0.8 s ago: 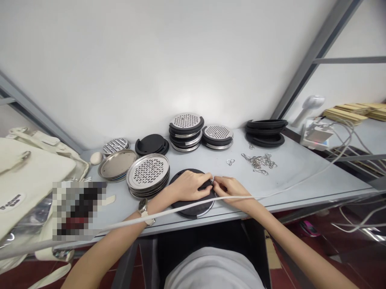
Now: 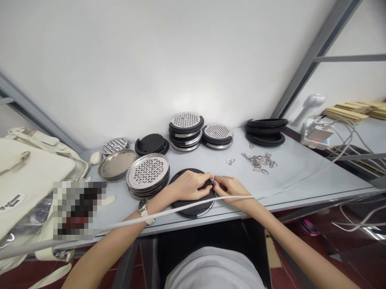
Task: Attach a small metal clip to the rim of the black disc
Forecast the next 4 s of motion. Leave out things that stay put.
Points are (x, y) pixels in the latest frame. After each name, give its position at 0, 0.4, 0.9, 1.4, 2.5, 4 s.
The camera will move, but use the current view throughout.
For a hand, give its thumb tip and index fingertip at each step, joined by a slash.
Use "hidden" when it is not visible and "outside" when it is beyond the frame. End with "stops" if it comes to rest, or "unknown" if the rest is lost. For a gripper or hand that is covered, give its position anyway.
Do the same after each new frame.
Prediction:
left hand: (210, 187)/(209, 185) (210, 187)/(209, 185) (209, 187)/(208, 186) (209, 187)/(208, 186) (208, 179)/(200, 175) (211, 188)/(215, 177)

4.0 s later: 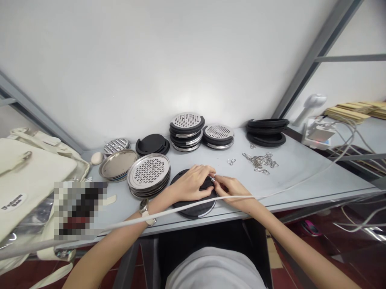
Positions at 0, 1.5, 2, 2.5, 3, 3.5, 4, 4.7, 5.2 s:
right hand: (215, 183)/(213, 188) (215, 182)/(212, 188) (215, 183)/(216, 191) (216, 184)/(220, 193) (216, 184)/(218, 192) (216, 185)/(219, 192) (215, 185)/(219, 192) (215, 183)/(219, 191) (214, 182)/(213, 188)

